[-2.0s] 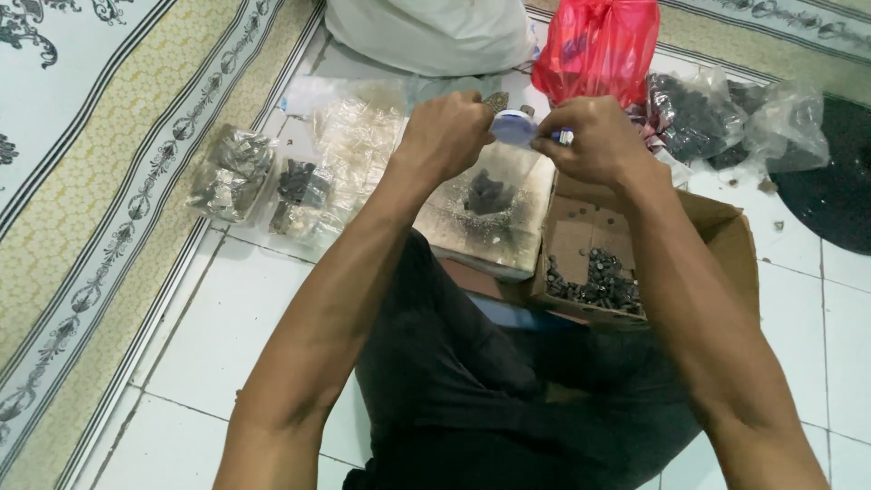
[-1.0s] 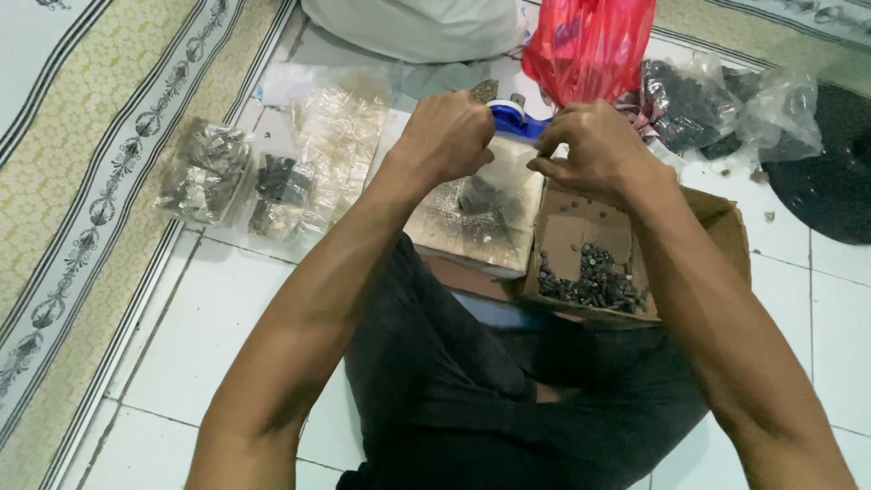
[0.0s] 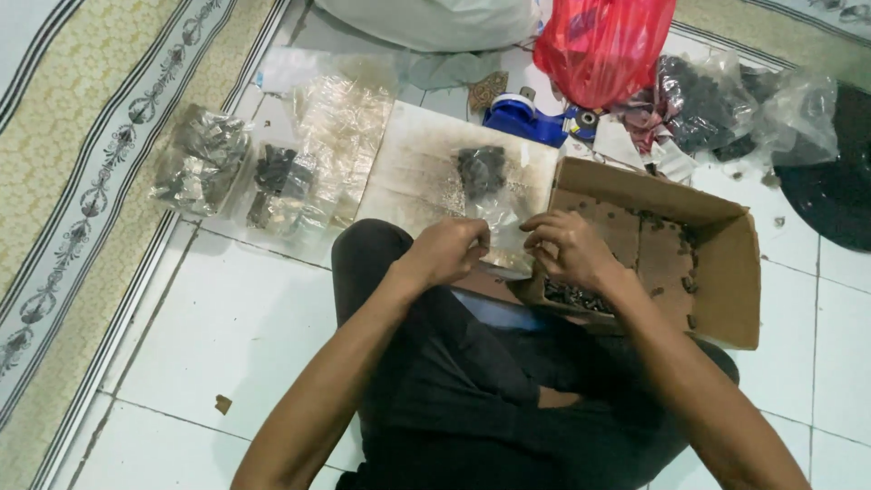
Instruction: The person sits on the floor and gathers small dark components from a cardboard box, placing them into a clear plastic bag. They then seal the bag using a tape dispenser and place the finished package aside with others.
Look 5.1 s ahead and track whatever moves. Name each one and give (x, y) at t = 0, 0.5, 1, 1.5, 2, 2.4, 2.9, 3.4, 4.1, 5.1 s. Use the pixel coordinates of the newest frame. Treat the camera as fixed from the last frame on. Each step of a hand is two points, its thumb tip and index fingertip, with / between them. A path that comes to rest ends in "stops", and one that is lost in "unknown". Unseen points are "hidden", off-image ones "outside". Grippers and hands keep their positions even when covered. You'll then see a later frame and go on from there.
clear plastic bag of small dark components: (490, 193) (507, 178) (492, 197) (489, 193) (500, 159) (497, 186) (491, 182) (494, 189) (494, 174) (496, 185)
left hand: (484, 251)/(483, 248) (496, 144)/(505, 139) (501, 170)/(493, 134) (496, 134)/(499, 127) (494, 177)/(489, 177) (489, 198)/(488, 200) (486, 190)/(488, 190) (489, 214)/(489, 219) (485, 207)/(486, 209) (471, 216)/(468, 220)
right hand: (531, 247)/(532, 249) (555, 152)/(560, 151) (547, 170)/(555, 164) (534, 166)/(538, 145) (525, 187)/(532, 180) (514, 209)/(523, 201) (497, 203)/(494, 193) (500, 233)/(508, 219) (508, 228)/(506, 218) (514, 229)/(520, 212)

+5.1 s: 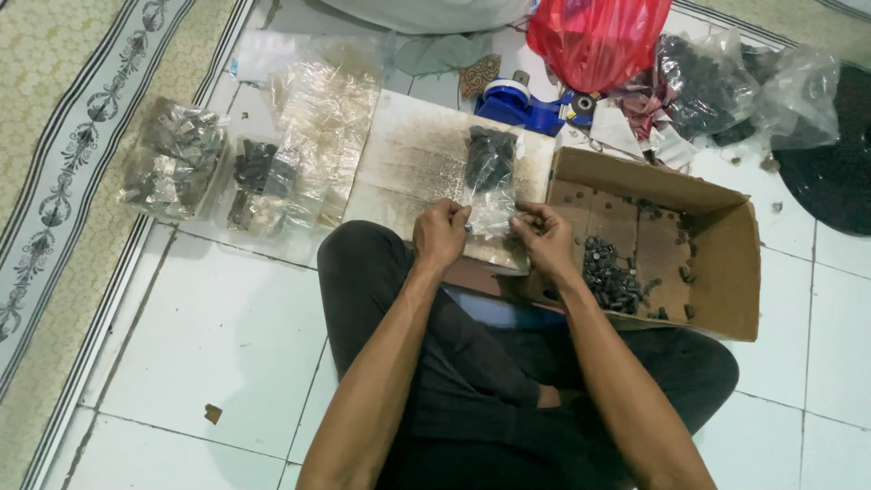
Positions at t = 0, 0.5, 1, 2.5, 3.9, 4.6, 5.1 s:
left hand: (465, 210)/(463, 215) (466, 222)/(453, 210) (478, 225)/(479, 201) (466, 229)/(469, 209) (476, 232)/(477, 227) (474, 223)/(471, 212) (474, 221)/(470, 217)
right hand: (511, 223)/(517, 205) (508, 232)/(523, 207) (489, 244)/(486, 235) (469, 208)/(481, 168) (511, 234)/(515, 227) (514, 231)/(518, 212) (517, 228)/(516, 212)

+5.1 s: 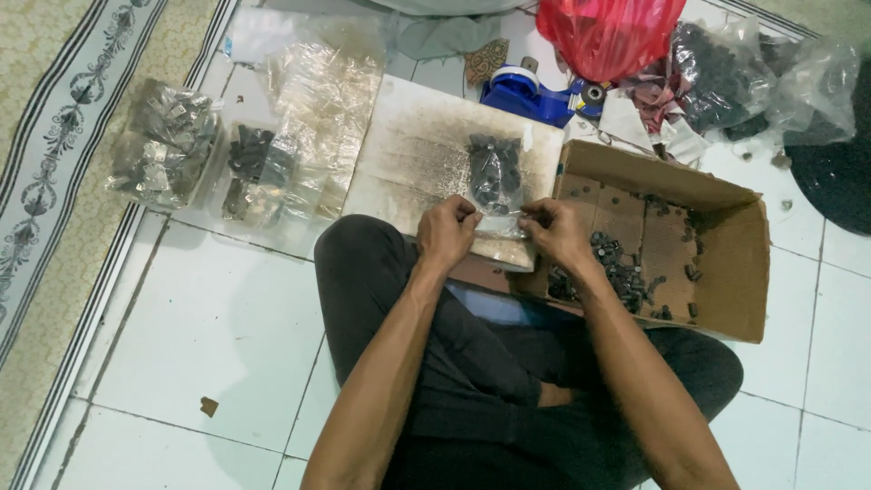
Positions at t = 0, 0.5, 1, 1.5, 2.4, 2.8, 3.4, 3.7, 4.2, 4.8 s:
left hand: (478, 217)/(474, 212) (477, 213)/(475, 207) (480, 222)/(471, 204) (480, 220)/(466, 199) (474, 208)/(466, 203) (487, 222)/(493, 218) (476, 217)/(481, 214) (480, 201)/(477, 204) (478, 197)/(474, 200) (476, 196)/(473, 198)
right hand: (522, 225)/(522, 208) (523, 215)/(543, 190) (527, 220)/(539, 190) (524, 218)/(538, 192) (514, 228)/(521, 217) (525, 229)/(515, 223) (531, 212)/(530, 204) (517, 213)/(525, 199) (516, 208)/(526, 193) (476, 221)/(494, 157)

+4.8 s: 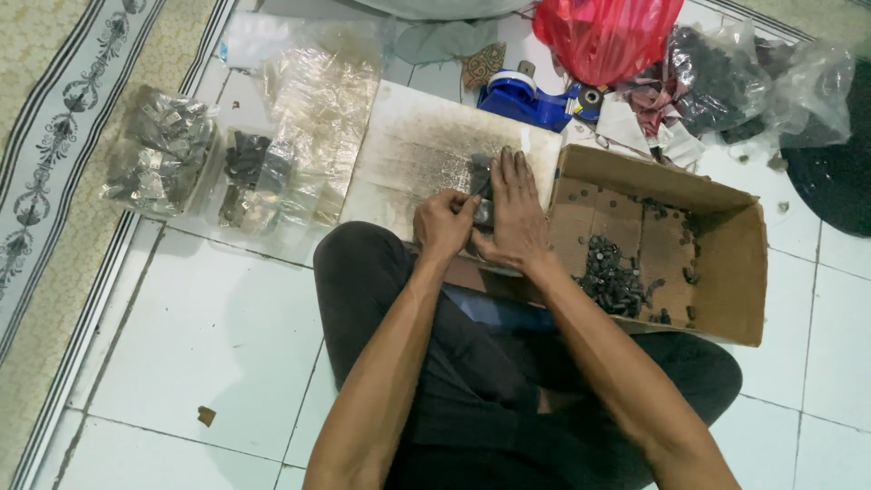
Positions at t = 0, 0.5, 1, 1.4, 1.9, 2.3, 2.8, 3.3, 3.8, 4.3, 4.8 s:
clear plastic bag of small dark components: (485, 186) (480, 182) (483, 184) (481, 181) (495, 188) (495, 186) (493, 180) (502, 194) (493, 206) (492, 215) (494, 199)
left hand: (473, 199)/(470, 201) (477, 200)/(469, 199) (478, 200)/(471, 197) (477, 197)/(471, 194) (473, 198)/(468, 202) (468, 198)/(464, 202) (481, 226)/(489, 205) (484, 175)/(492, 167) (489, 171)/(478, 164) (478, 181)/(472, 184) (475, 229)/(486, 218)
right hand: (473, 224)/(490, 160) (472, 207)/(486, 160) (474, 213)/(491, 170) (472, 207)/(481, 165) (512, 207)/(520, 185) (518, 203)/(530, 181) (499, 224)/(495, 217) (523, 174)/(517, 169) (513, 180)/(516, 175) (506, 191)/(511, 183) (515, 231)/(518, 226)

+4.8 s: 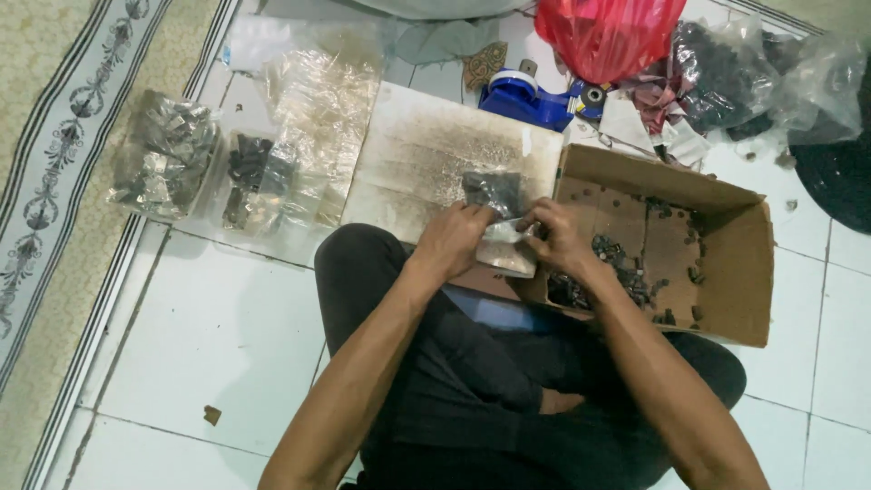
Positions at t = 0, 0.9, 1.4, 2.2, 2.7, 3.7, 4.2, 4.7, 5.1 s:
clear plastic bag of small dark components: (495, 203) (494, 212) (492, 210) (490, 184) stops
left hand: (476, 233)/(488, 222) (470, 256)/(478, 249) (481, 259)/(478, 250) (469, 248)/(478, 245) (473, 254)/(476, 246) (455, 244)/(459, 232) (475, 242)/(479, 232) (469, 217)/(465, 210) (472, 220)/(468, 216)
right hand: (517, 234)/(520, 230) (517, 267)/(520, 254) (508, 264)/(510, 245) (505, 262)/(509, 245) (506, 265)/(510, 252) (505, 261)/(498, 251) (513, 241)/(510, 226) (514, 216)/(519, 207) (519, 218)/(523, 207)

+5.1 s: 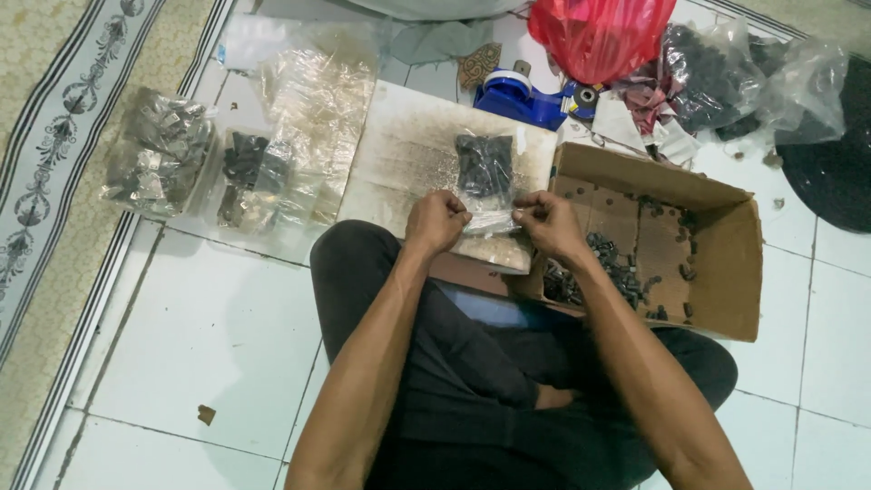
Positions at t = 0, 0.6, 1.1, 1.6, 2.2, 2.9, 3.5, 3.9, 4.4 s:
left hand: (467, 217)/(463, 213) (469, 215)/(467, 213) (472, 215)/(468, 213) (477, 224)/(473, 219) (472, 221)/(464, 211) (462, 222)/(459, 224) (477, 218)/(482, 210) stops
right hand: (514, 215)/(517, 204) (515, 212)/(514, 195) (505, 222)/(510, 216) (515, 219)/(509, 200) (510, 227)/(512, 194) (504, 226)/(515, 206) (474, 255)/(486, 202) (472, 259)/(489, 204) (474, 262)/(486, 203)

